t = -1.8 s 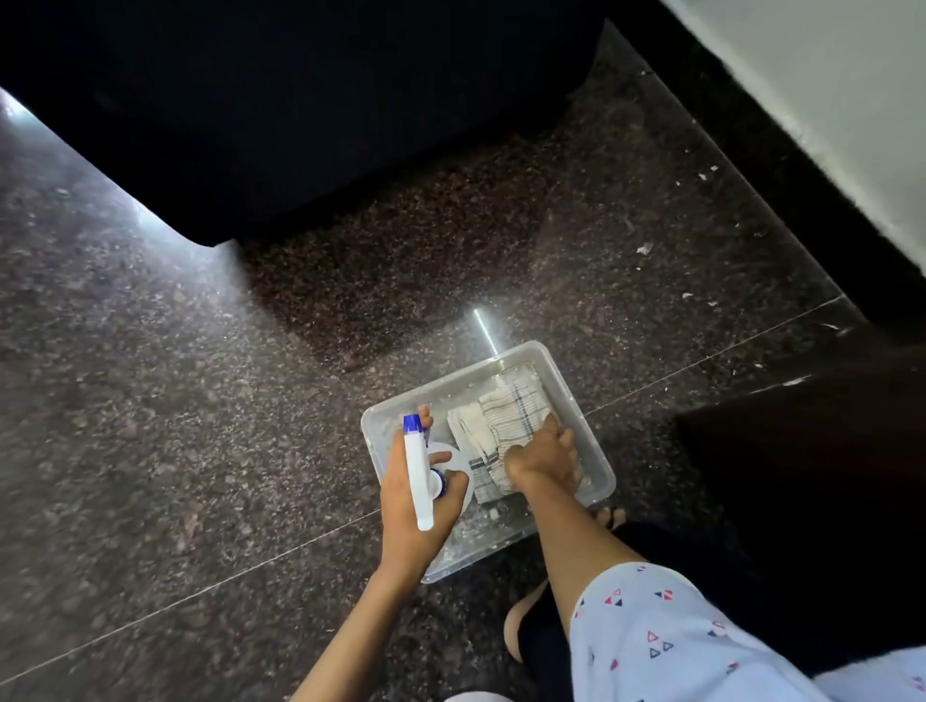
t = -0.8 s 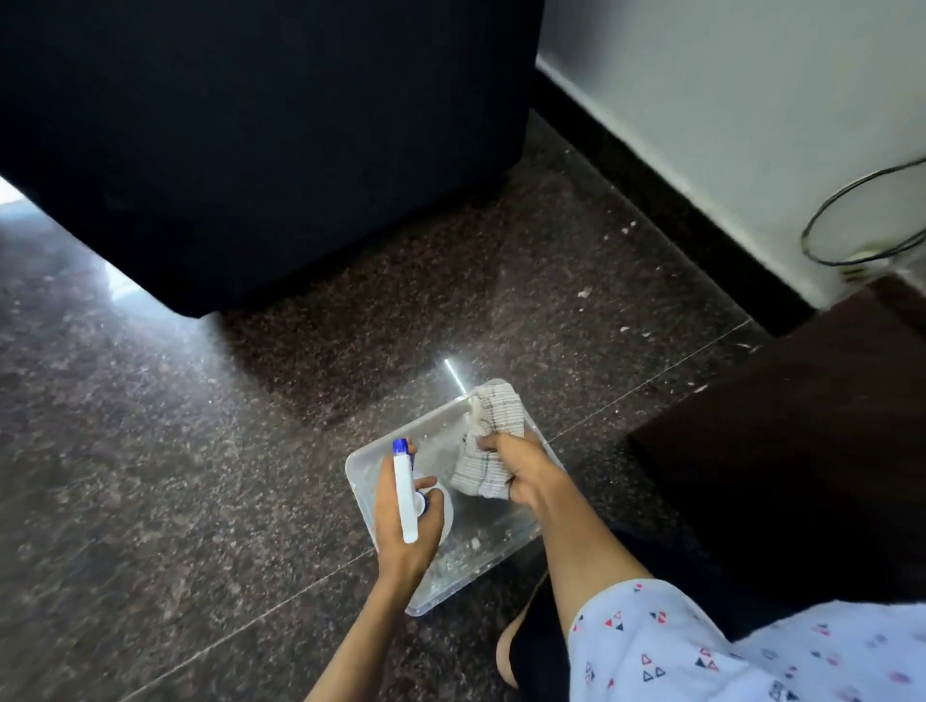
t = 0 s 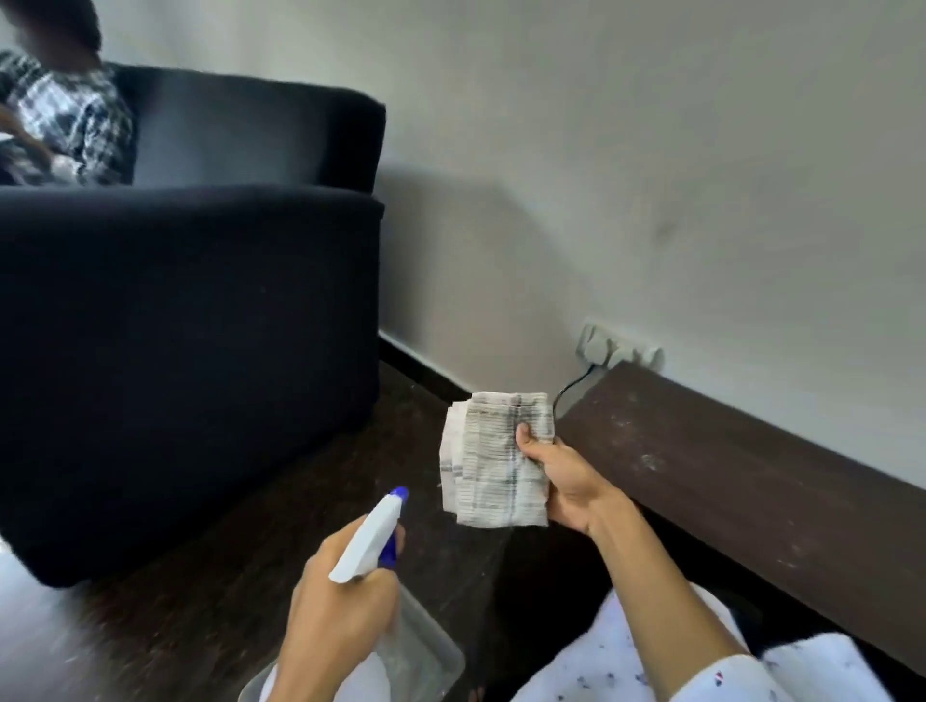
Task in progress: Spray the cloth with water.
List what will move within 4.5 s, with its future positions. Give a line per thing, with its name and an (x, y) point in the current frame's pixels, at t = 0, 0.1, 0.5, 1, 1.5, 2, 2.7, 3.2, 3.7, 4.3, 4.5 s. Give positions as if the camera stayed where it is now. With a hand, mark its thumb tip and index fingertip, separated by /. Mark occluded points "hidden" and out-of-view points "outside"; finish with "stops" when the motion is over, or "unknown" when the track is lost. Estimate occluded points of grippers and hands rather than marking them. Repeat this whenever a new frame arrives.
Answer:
white spray bottle with blue nozzle: (350, 630) (403, 604) (571, 512) (565, 487) (584, 484) (612, 496) (608, 509) (560, 516) (586, 511) (592, 527) (569, 526)
white checked cloth: (496, 459) (546, 439) (640, 415) (660, 424) stops
left hand: (375, 597)/(406, 558) (428, 588)/(455, 544) (594, 498)/(611, 465) (590, 463)/(597, 423) (599, 464)/(615, 444) (635, 457)/(644, 461) (629, 477)/(638, 476) (574, 483)/(585, 480) (606, 479)/(607, 475) (627, 512)/(632, 511) (607, 507)/(616, 506)
right hand: (512, 431)/(489, 431) (559, 413)/(529, 413) (660, 391)/(608, 398) (679, 404)/(636, 404) (675, 410)/(629, 410) (677, 410)/(633, 410) (700, 404)/(647, 402) (705, 403)/(656, 397) (689, 402)/(644, 400) (698, 401)/(649, 397) (698, 402)/(648, 398)

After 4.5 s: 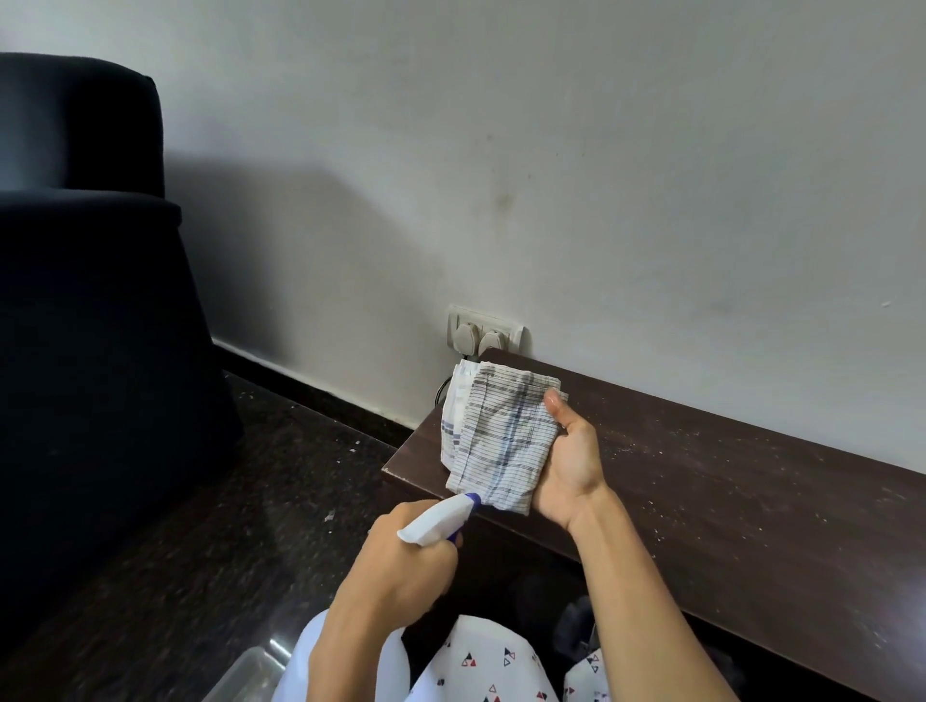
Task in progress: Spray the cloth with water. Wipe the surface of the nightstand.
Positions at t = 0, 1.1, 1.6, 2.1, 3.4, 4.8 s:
white spray bottle with blue nozzle: (373, 612) outside outside outside outside outside
white checked cloth: (499, 434) (330, 513) (242, 579) outside (367, 443) (460, 447)
left hand: (442, 554)/(457, 546) (229, 644)/(254, 609) outside outside (362, 454)/(367, 418) (371, 463)/(413, 464)
right hand: (541, 395)/(492, 399) (361, 449)/(310, 482) (235, 518)/(214, 567) (263, 656)/(278, 691) (400, 416)/(335, 433) (440, 449)/(439, 416)

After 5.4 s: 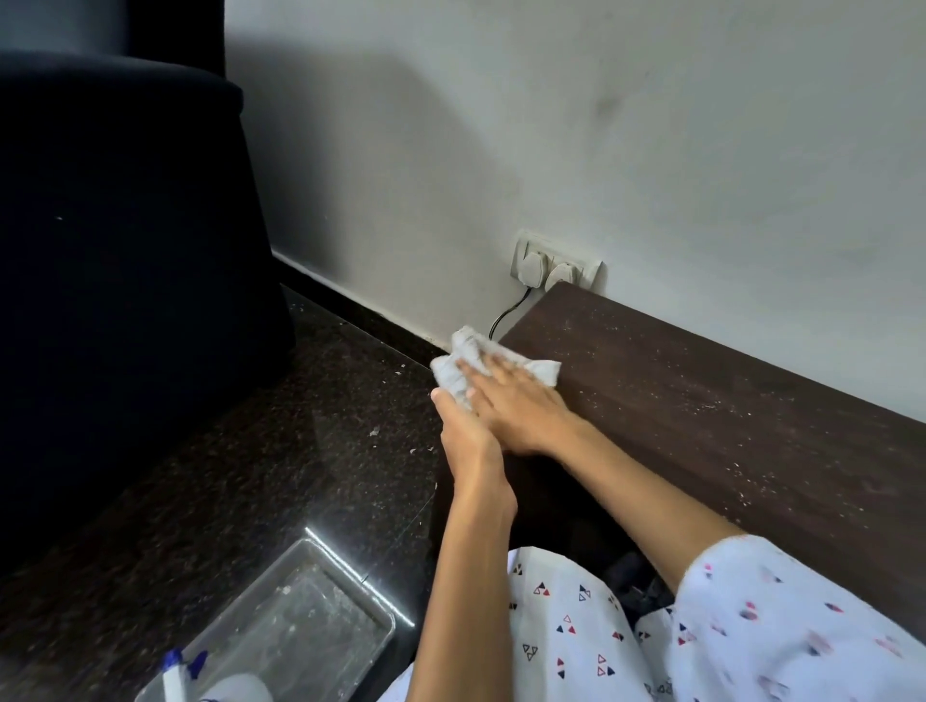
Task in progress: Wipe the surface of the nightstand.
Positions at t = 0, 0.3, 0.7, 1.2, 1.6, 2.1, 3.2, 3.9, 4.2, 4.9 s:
white checked cloth: (489, 373) (546, 368) (561, 370) (588, 344) (587, 351) (595, 323) (577, 299) (603, 352) (581, 333) (634, 349)
left hand: (444, 380)/(482, 391) (472, 371)/(517, 379) (481, 343)/(479, 359) (544, 290)/(507, 314) (565, 315)/(507, 319) (566, 327)/(503, 322) (569, 327)/(517, 317) (567, 333)/(516, 329) (575, 338)/(523, 331) (589, 337)/(533, 324)
right hand: (470, 388)/(462, 352) (528, 365)/(525, 336) (548, 373)/(539, 342) (560, 346)/(557, 319) (574, 353)/(562, 323) (580, 321)/(577, 300) (562, 305)/(565, 280) (593, 349)/(594, 320) (569, 352)/(565, 312) (624, 346)/(619, 325)

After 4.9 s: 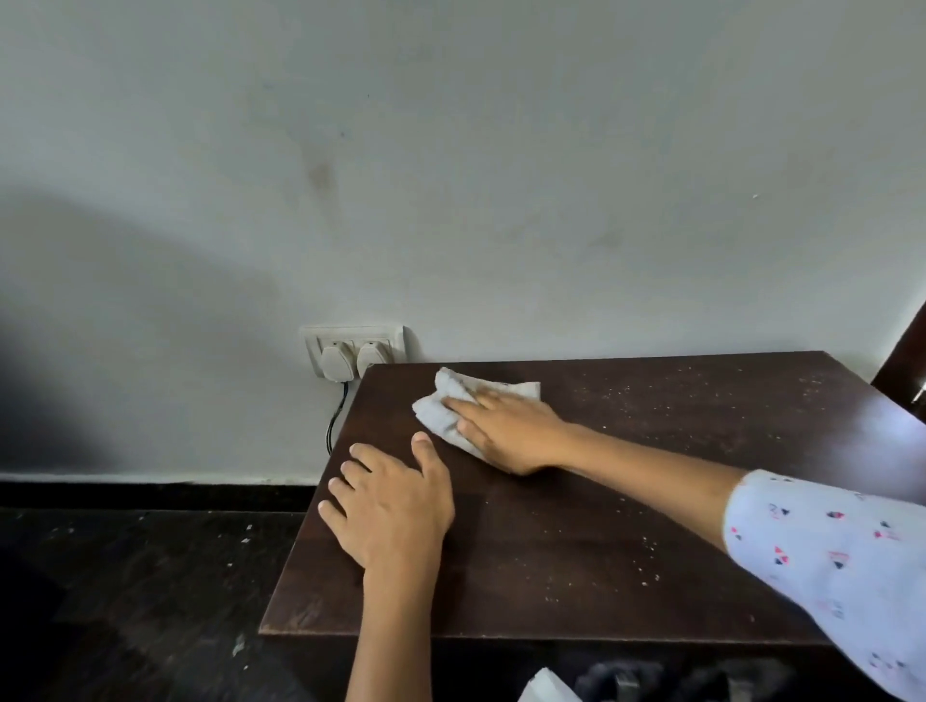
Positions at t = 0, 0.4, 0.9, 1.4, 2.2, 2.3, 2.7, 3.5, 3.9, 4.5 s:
white checked cloth: (472, 410) (457, 420) (486, 479) (482, 499) (448, 566) (466, 541) (469, 572) (456, 532) (510, 533) (543, 530)
left hand: (414, 435)/(347, 445) (400, 439)/(336, 452) (372, 471)/(308, 492) (341, 495)/(262, 506) (332, 523)/(255, 530) (329, 522)/(252, 529) (343, 520)/(267, 525) (366, 517)/(288, 518) (368, 513)/(292, 512) (445, 512)/(370, 491)
right hand: (460, 414)/(446, 389) (457, 423)/(437, 400) (508, 499)/(467, 492) (500, 517)/(460, 513) (471, 574)/(418, 568) (481, 548)/(430, 539) (483, 597)/(421, 570) (457, 554)/(409, 527) (515, 555)/(466, 533) (545, 552)/(493, 529)

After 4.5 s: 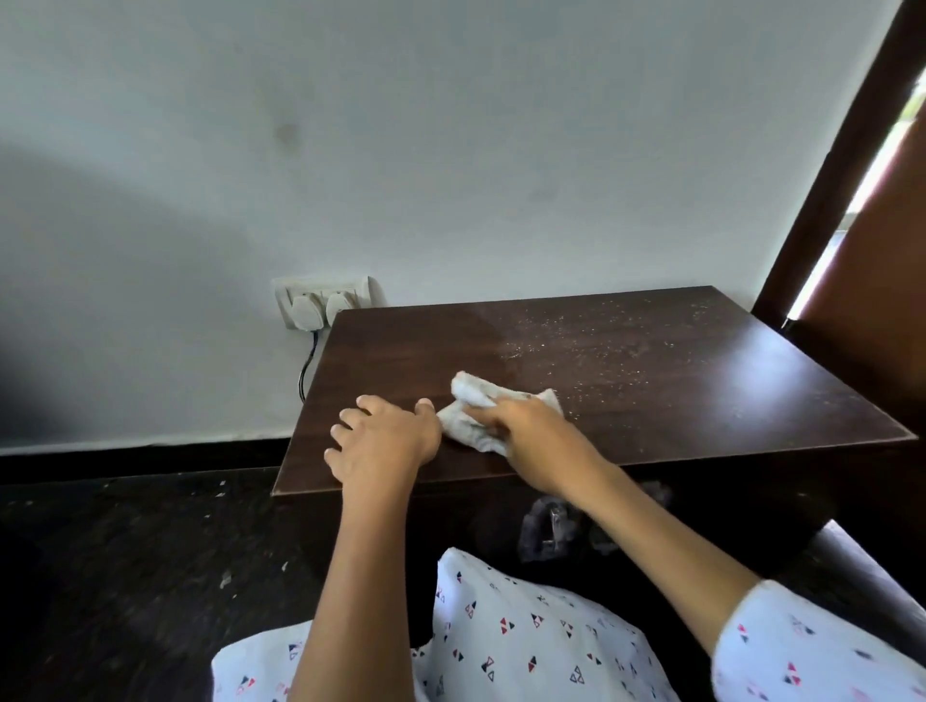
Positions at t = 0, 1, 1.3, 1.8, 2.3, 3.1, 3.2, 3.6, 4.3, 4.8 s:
white checked cloth: (496, 414) (546, 387) (536, 401) (538, 375) (533, 357) (500, 341) (518, 337) (491, 330) (488, 322) (486, 336)
left hand: (419, 401)/(355, 396) (485, 388)/(428, 381) (474, 385)/(418, 380) (456, 384)/(401, 382) (483, 375)/(432, 362) (475, 384)/(450, 336) (475, 380)/(451, 332) (470, 380)/(445, 334) (458, 377)/(433, 333) (453, 373)/(450, 345)
right hand: (499, 430)/(457, 417) (509, 389)/(521, 362) (502, 408)/(511, 369) (513, 386)/(516, 354) (511, 368)/(510, 340) (486, 348)/(475, 324) (502, 339)/(499, 317) (476, 340)/(469, 315) (465, 335)/(466, 304) (464, 341)/(447, 333)

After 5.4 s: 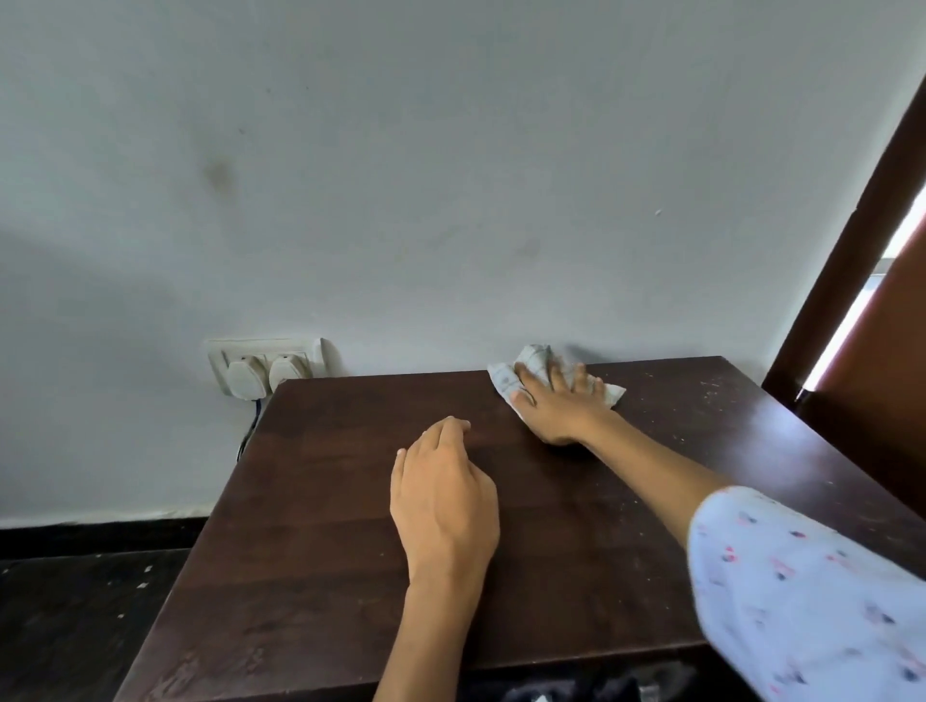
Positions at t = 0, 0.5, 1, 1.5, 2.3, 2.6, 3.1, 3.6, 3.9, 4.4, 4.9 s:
white checked cloth: (551, 388) (546, 380) (553, 406) (549, 449) (612, 517) (696, 552) (735, 539) (718, 493) (636, 471) (635, 462) (602, 378)
left hand: (450, 460)/(461, 417) (456, 456)/(468, 417) (467, 468)/(468, 445) (432, 487)/(406, 478) (511, 504)/(499, 471) (517, 501)/(517, 468) (559, 509)/(554, 477) (632, 524)/(612, 480) (592, 495)/(568, 454) (590, 475)/(571, 432) (607, 475)/(586, 428)
right hand: (515, 391)/(517, 362) (519, 380)/(518, 355) (521, 414)/(515, 381) (521, 464)/(510, 424) (568, 531)/(562, 473) (668, 569)/(641, 499) (689, 542)/(689, 484) (681, 499)/(679, 453) (612, 484)/(604, 434) (612, 473)/(602, 424) (578, 384)/(578, 357)

